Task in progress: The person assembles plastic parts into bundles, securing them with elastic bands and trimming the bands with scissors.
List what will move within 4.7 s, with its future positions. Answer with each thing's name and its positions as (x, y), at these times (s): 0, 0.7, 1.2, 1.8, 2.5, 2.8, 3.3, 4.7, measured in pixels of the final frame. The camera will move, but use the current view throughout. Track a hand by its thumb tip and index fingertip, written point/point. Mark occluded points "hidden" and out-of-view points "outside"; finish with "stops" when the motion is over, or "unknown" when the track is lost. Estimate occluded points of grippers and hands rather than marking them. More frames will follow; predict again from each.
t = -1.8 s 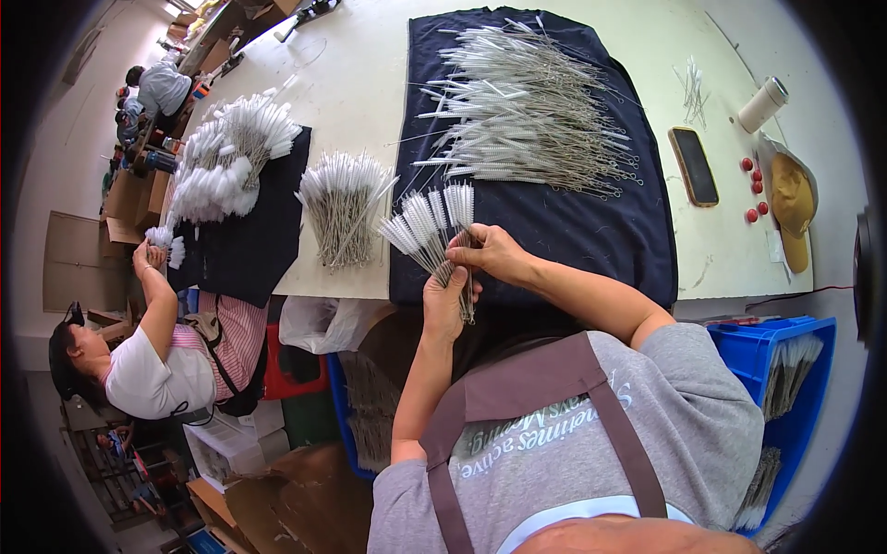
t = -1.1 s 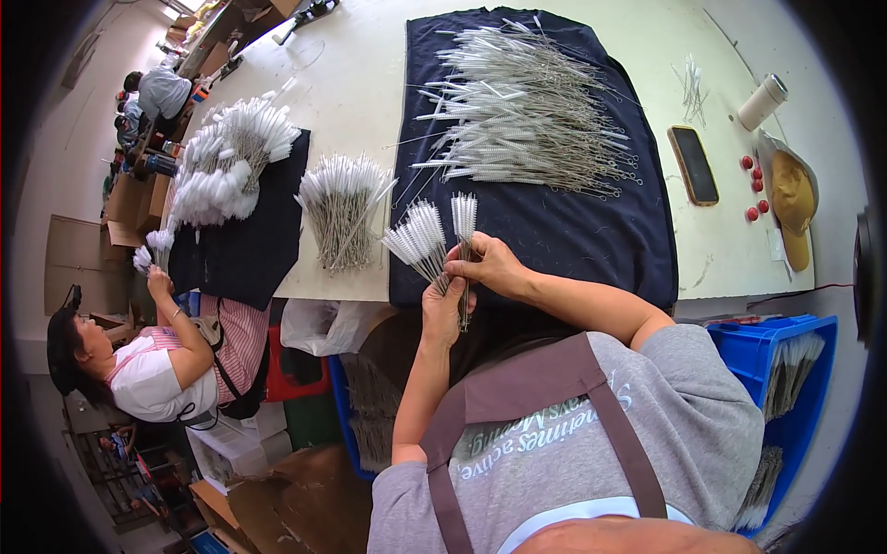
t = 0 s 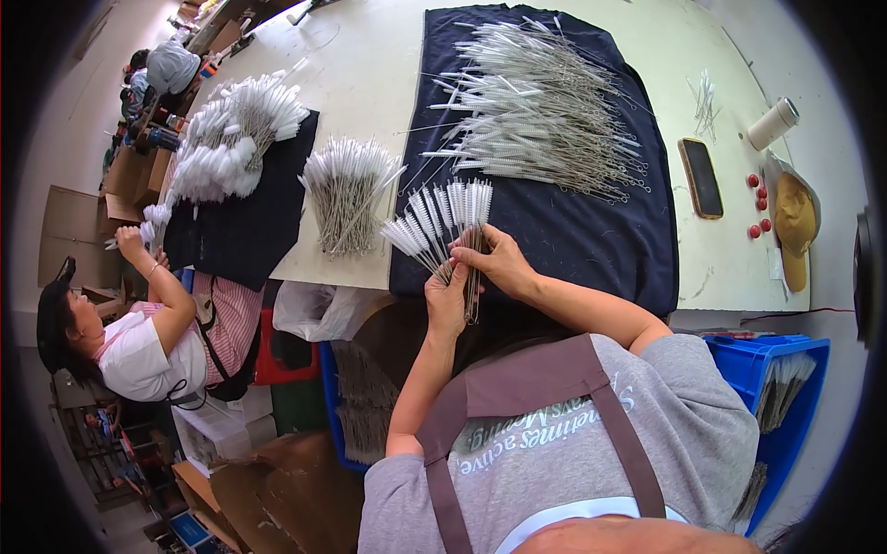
bundle of white wire brushes: (446, 238) (458, 236) (462, 235) (465, 237) (462, 240) (472, 246) (572, 210) hidden
left hand: (461, 260)/(471, 259) (455, 262)/(475, 266) (467, 261)/(480, 259) (465, 264)/(483, 258) (473, 269)/(490, 262) (487, 283)/(503, 275) (506, 272)/(510, 261) (357, 212)/(332, 202)
right hand: (457, 250)/(461, 242) (456, 255)/(455, 246) (459, 246)/(464, 237) (457, 250)/(464, 237) (460, 257)/(465, 241) (467, 272)/(475, 258) (554, 227)/(569, 222) (701, 174)/(717, 169)

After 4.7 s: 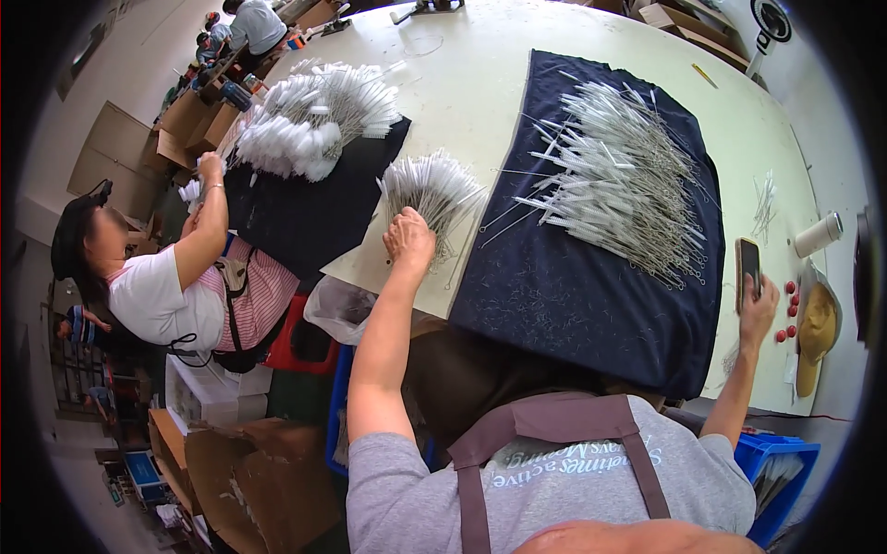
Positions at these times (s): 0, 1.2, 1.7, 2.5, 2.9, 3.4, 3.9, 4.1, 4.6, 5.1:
bundle of white wire brushes: hidden (365, 253) (490, 260) (497, 272) (490, 276) (487, 278) stops
small dark thread snips: hidden (481, 243) (547, 257) (557, 271) (559, 272) (550, 271) (548, 269) (548, 269) (560, 264) (550, 259)
left hand: (430, 231)/(406, 214) (400, 266)/(403, 260) (522, 285)/(522, 277) (530, 298)/(525, 296) (526, 299)/(519, 298) (524, 301)/(518, 302) (526, 304)/(519, 306) stops
right hand: (751, 277)/(764, 274) (472, 253)/(458, 233) (519, 268)/(525, 263) (532, 279)/(538, 276) (539, 275)/(543, 273) (547, 274)/(546, 272) (545, 274)/(547, 271) (544, 274)/(546, 272) (541, 269)/(541, 266) (539, 267)/(541, 260)

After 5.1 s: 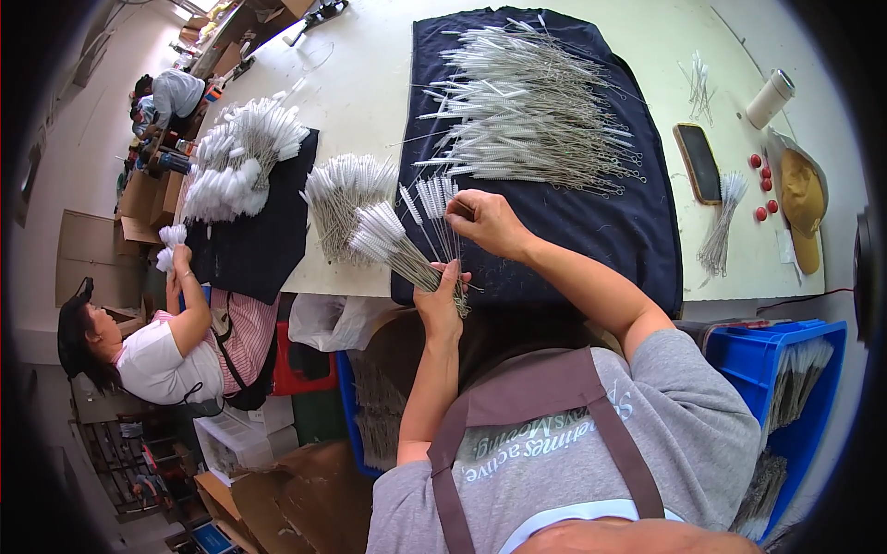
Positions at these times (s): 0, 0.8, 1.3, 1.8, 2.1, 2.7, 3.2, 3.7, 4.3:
small dark thread snips: (462, 209) (468, 207) hidden hidden hidden hidden hidden hidden (478, 230)
right hand: (452, 220)/(454, 213) (451, 219)/(452, 216) (452, 218)/(450, 225) (444, 224)/(447, 226) (438, 227)/(444, 225) (436, 227)/(439, 228) (435, 226)/(439, 227) (437, 225)/(440, 226) (472, 232)/(473, 226)

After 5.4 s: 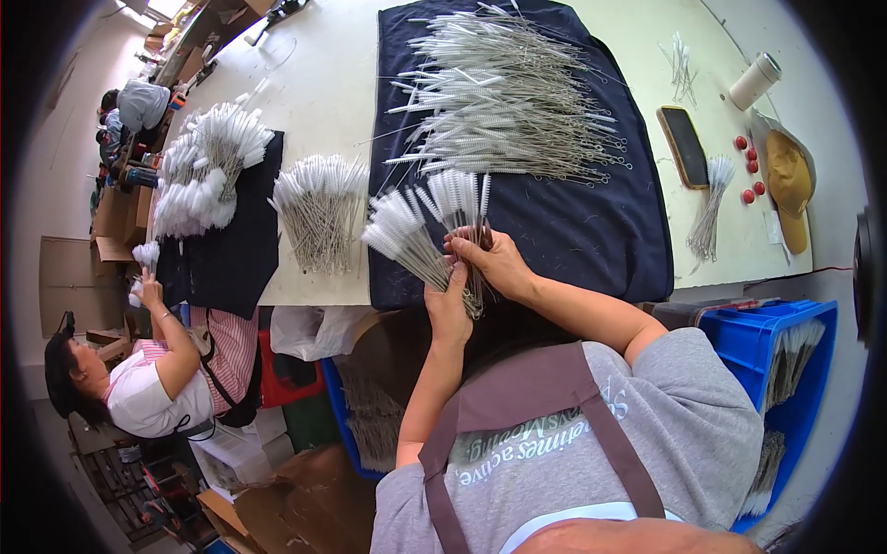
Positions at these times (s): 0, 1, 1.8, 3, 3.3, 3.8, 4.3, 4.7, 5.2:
bundle of white wire brushes: (423, 249) (413, 252) (429, 231) (441, 231) (436, 234) (425, 235) (437, 246) (453, 249) (418, 273)
small bunch of white wire brushes: hidden (458, 209) (608, 142) (545, 205) (530, 207) (505, 239) (519, 209) (488, 206) (471, 237)
small dark thread snips: (484, 234) (485, 223) hidden (565, 217) (550, 226) (522, 259) (539, 229) (503, 226) (508, 227)
left hand: (462, 264)/(455, 252) (462, 260)/(457, 255) (461, 254)/(464, 245) (471, 251)/(471, 245) (461, 254)/(466, 246) (460, 249)/(457, 239) (476, 249)/(475, 243) (503, 276)/(488, 273) (464, 294)/(451, 293)
right hand: (458, 242)/(453, 238) (455, 239)/(460, 240) (600, 175)/(604, 180) (536, 234)/(544, 228) (529, 236)/(542, 227) (530, 242)/(528, 231) (517, 232)/(524, 225) (472, 238)/(482, 234) (500, 235)/(501, 231)

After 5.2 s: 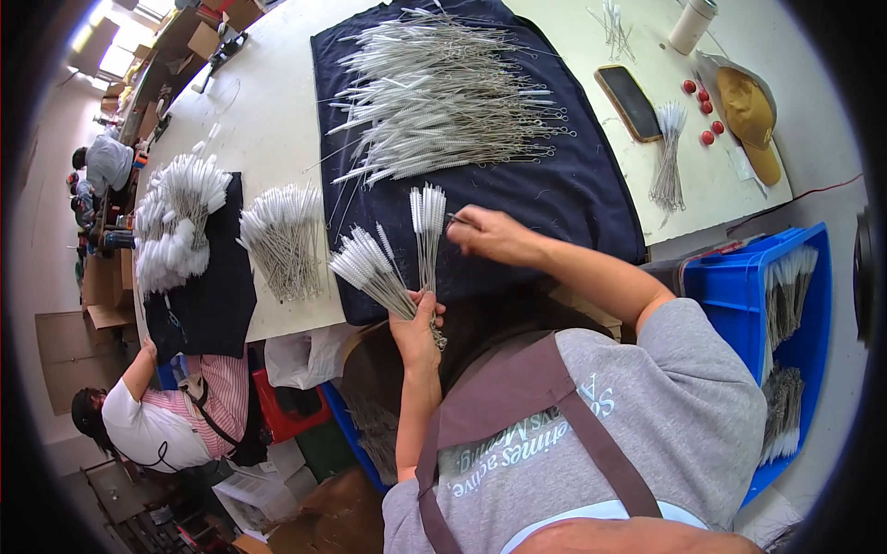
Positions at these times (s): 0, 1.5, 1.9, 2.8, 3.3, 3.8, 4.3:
bundle of white wire brushes: (384, 283) hidden (372, 280) (384, 274) (396, 256) (401, 252) (393, 260)
small bunch of white wire brushes: (428, 238) hidden (426, 230) (440, 209) (648, 116) (680, 124) hidden
small dark thread snips: (460, 220) hidden (473, 204) (451, 234) (452, 228) (453, 222) (454, 215)
right hand: (453, 230)/(455, 226) (481, 202)/(492, 181) (466, 240)/(473, 207) (428, 250)/(419, 236) (635, 140)/(645, 142) (659, 129)/(673, 124) (459, 215)/(458, 223)

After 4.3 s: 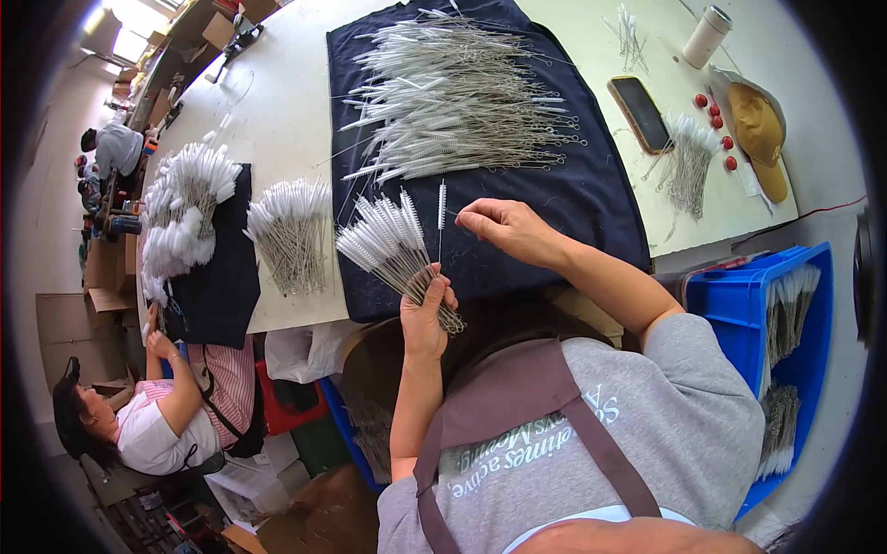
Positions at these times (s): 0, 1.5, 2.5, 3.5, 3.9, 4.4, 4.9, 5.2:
bundle of white wire brushes: (399, 259) (399, 258) (414, 228) (414, 249) (422, 239) stops
left hand: (438, 280)/(437, 265) (430, 277)/(427, 263) (456, 243)/(443, 238) (446, 256)/(447, 244) (443, 256)/(451, 247) stops
right hand: (467, 217)/(465, 225) (620, 150)/(635, 142) (703, 101)/(712, 97) (444, 244)/(448, 241) stops

